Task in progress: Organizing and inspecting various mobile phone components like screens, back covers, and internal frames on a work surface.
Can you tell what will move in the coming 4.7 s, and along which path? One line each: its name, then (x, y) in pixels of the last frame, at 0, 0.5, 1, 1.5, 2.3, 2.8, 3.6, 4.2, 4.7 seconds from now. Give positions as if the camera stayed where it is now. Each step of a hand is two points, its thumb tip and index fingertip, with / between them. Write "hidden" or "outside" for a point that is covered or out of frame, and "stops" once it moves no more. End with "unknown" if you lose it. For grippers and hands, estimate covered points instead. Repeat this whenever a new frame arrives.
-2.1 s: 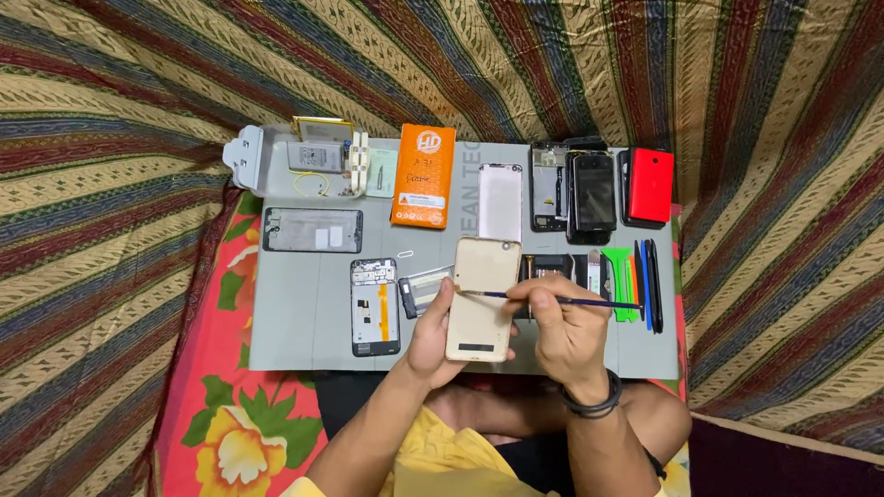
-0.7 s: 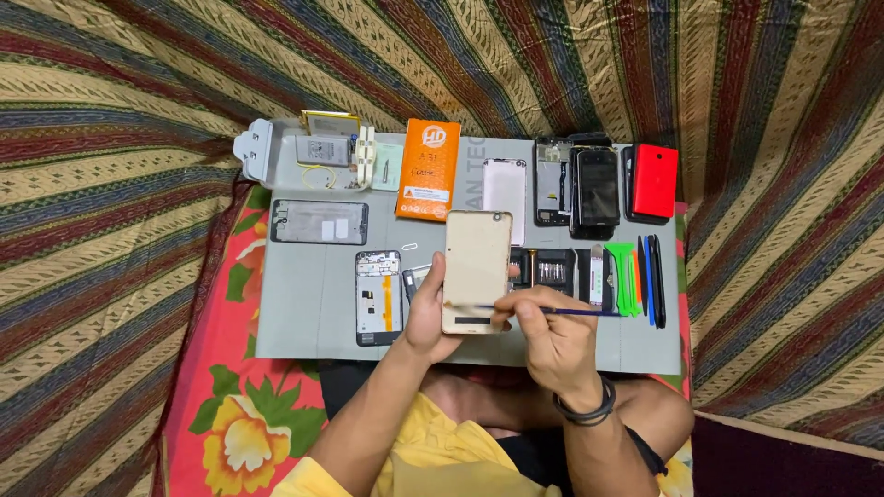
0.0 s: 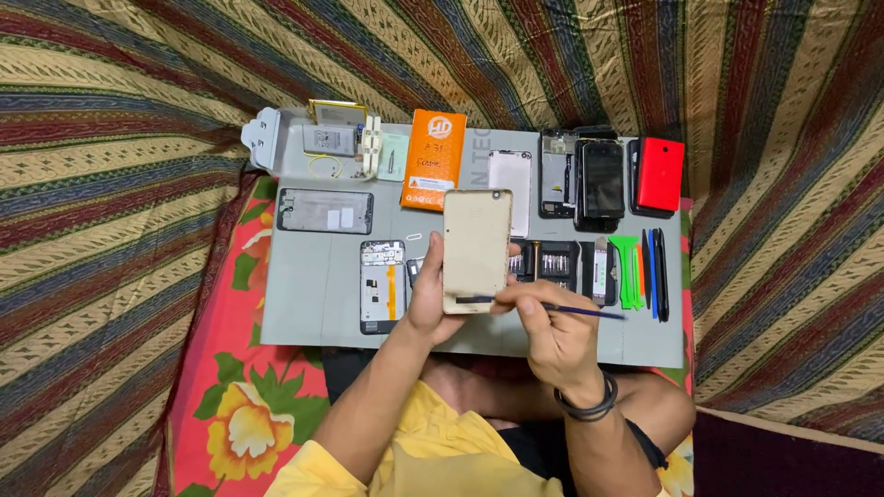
thin dark blue paintbrush: (539, 305) (528, 304) (520, 292) (518, 290) (520, 294) (524, 297) (524, 290) (533, 284) (537, 284)
left hand: (423, 221)/(503, 232) (431, 232)/(501, 235) (441, 235)/(502, 244) (433, 236)/(496, 242) (422, 228)/(493, 224) (419, 224)/(496, 228) (434, 229)/(490, 233) (437, 235)/(491, 235) (432, 229)/(487, 230)
right hand: (520, 292)/(494, 298) (508, 293)/(485, 307) (497, 282)/(484, 299) (495, 283)/(479, 298) (480, 287)/(470, 299) (479, 288)/(471, 297) (486, 284)/(480, 292) (497, 277)/(488, 286) (502, 275)/(495, 283)

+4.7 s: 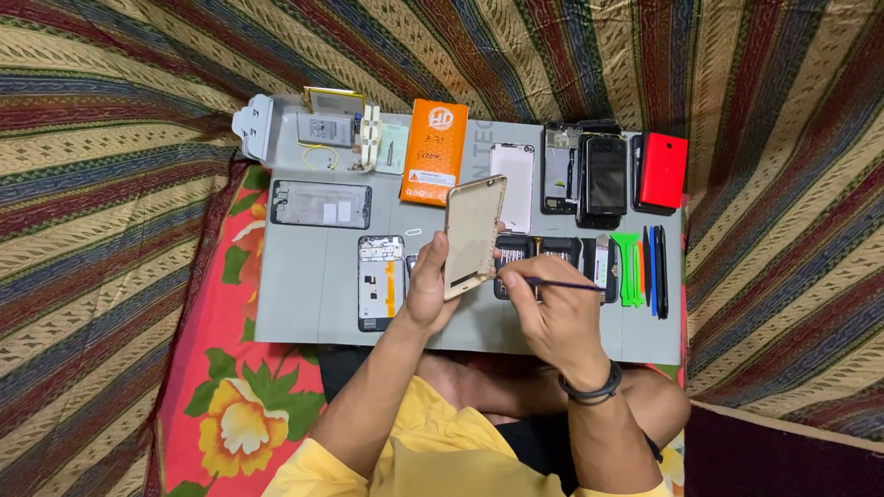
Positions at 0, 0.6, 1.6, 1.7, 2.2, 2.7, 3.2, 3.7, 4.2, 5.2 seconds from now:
beige phone back cover: (472, 236) (464, 230) (460, 233) (459, 233) (398, 223) (329, 129) (324, 133) (331, 136) (358, 173) (435, 252)
thin dark blue paintbrush: (541, 282) (540, 290) (526, 251) (523, 246) (508, 237) (491, 205) (381, 121) (395, 143) (494, 189) (501, 268)
left hand: (434, 223)/(489, 225) (429, 220)/(466, 205) (428, 219)/(467, 211) (426, 220)/(465, 212) (360, 203)/(401, 194) (337, 161)/(333, 119) (330, 165)/(325, 108) (332, 164)/(322, 108) (328, 151)/(366, 151) (422, 236)/(434, 204)
right hand: (506, 272)/(498, 280) (506, 274)/(495, 282) (498, 240)/(492, 247) (496, 232)/(489, 240) (483, 228)/(472, 233) (453, 194)/(445, 188) (390, 142)/(403, 146) (398, 153)/(408, 163) (489, 184)/(477, 190) (466, 241)/(454, 232)

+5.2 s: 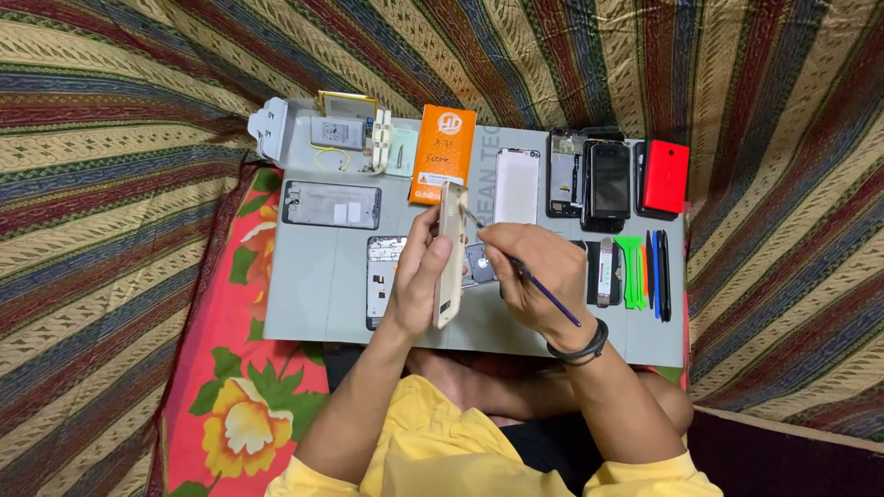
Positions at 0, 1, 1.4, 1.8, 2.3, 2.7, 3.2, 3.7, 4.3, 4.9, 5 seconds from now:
beige phone back cover: (452, 254) (451, 255) (453, 257) (458, 260) (462, 263) (462, 263) (462, 265) (464, 270) (469, 296) stops
thin dark blue paintbrush: (522, 269) (525, 263) (529, 264) (536, 245) (545, 243) (546, 244) (569, 245) (598, 241) (600, 271) (611, 276) (611, 277)
left hand: (441, 238)/(450, 207) (442, 240)/(450, 208) (446, 243)/(451, 207) (451, 247)/(457, 211) (455, 249)/(461, 213) (456, 251)/(462, 214) (458, 253)/(463, 216) (455, 259)/(465, 220) (441, 289)/(478, 236) stops
right hand: (488, 243)/(475, 234) (500, 244)/(483, 246) (496, 243)/(482, 249) (507, 228)/(490, 232) (513, 223)/(497, 226) (514, 223)/(498, 227) (535, 225)/(516, 227) (584, 232)/(560, 229) (609, 270)/(590, 260) (597, 270)/(580, 261) (596, 270)/(579, 261)

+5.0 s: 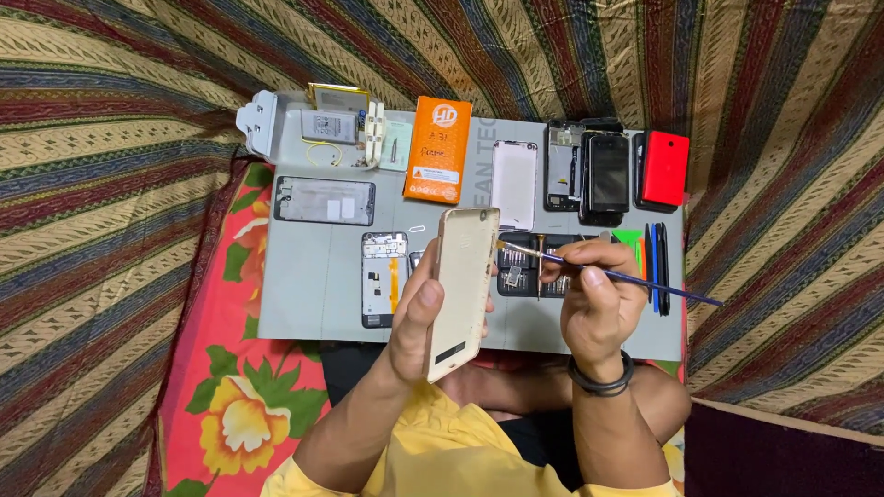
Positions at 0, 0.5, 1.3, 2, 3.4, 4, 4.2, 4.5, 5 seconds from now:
thin dark blue paintbrush: (608, 273) (614, 281) (599, 280) (625, 298) (608, 297) (608, 293) (613, 289) (608, 281) (603, 276)
left hand: (430, 286)/(470, 233) (435, 280)/(467, 227) (437, 281)/(471, 231) (425, 282)/(488, 263) (431, 286)/(479, 256) (435, 288)/(479, 250) (440, 291)/(477, 244) (452, 295)/(477, 241) (454, 291)/(480, 242)
right hand: (592, 267)/(575, 257) (600, 276)/(582, 266) (565, 264)/(552, 256) (583, 277)/(567, 273) (559, 270)/(540, 267) (565, 266)/(546, 262) (566, 261)/(547, 260) (558, 256)/(542, 261) (554, 253)/(541, 257)

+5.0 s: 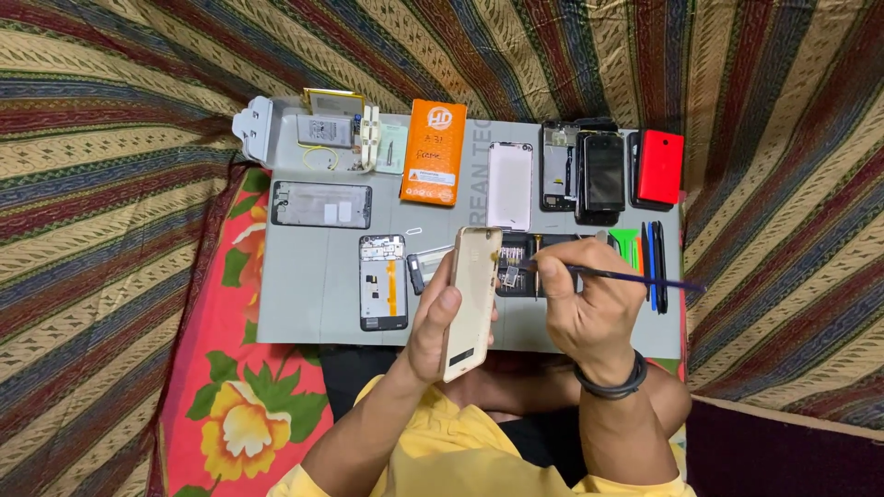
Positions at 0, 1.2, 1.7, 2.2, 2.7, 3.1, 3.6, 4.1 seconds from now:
beige phone back cover: (471, 302) (474, 298) (474, 296) (472, 296) (431, 264) (345, 112) (303, 111) (419, 253)
thin dark blue paintbrush: (597, 272) (573, 294) (564, 300) (578, 297) (598, 271) (591, 259) (585, 256) (573, 283)
left hand: (450, 290)/(475, 241) (460, 292)/(479, 237) (462, 292)/(474, 236) (460, 289)/(474, 235) (403, 243)/(430, 218) (353, 148)/(332, 89) (299, 102)/(309, 91) (410, 249)/(412, 200)
right hand: (548, 250)/(535, 254) (522, 274)/(519, 288) (516, 277)/(514, 292) (529, 275)/(521, 288) (561, 253)/(542, 261) (555, 246)/(542, 250) (556, 243)/(537, 248) (524, 258)/(511, 257)

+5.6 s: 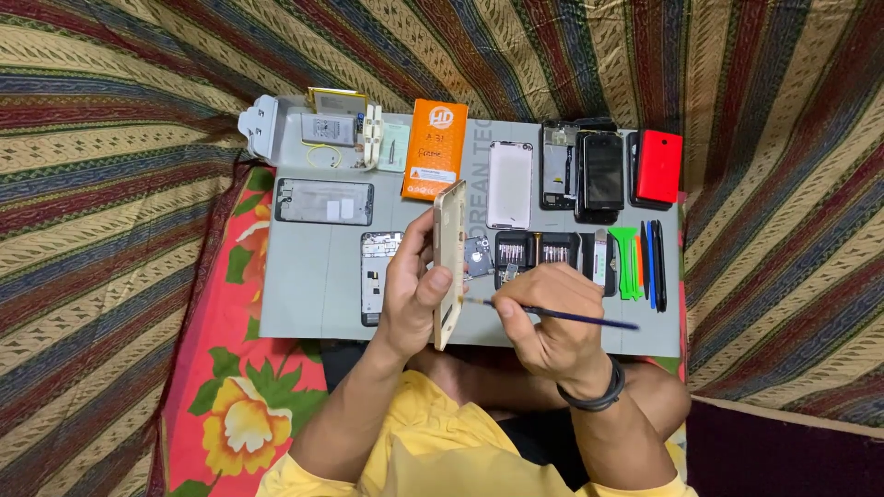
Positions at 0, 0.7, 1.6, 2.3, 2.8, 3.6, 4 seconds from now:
thin dark blue paintbrush: (548, 313) (547, 306) (558, 293) (548, 306) (559, 301) (553, 310) (561, 328)
left hand: (449, 275)/(451, 209) (452, 275)/(449, 205) (465, 313)/(452, 212) (461, 298)/(444, 208) (455, 308)/(448, 216) (454, 314)/(449, 222) (409, 261)/(454, 215)
right hand: (502, 293)/(490, 303) (504, 288)/(494, 302) (518, 276)/(504, 293) (502, 288)/(492, 299) (518, 284)/(502, 290) (508, 301)/(491, 315) (516, 302)/(499, 305)

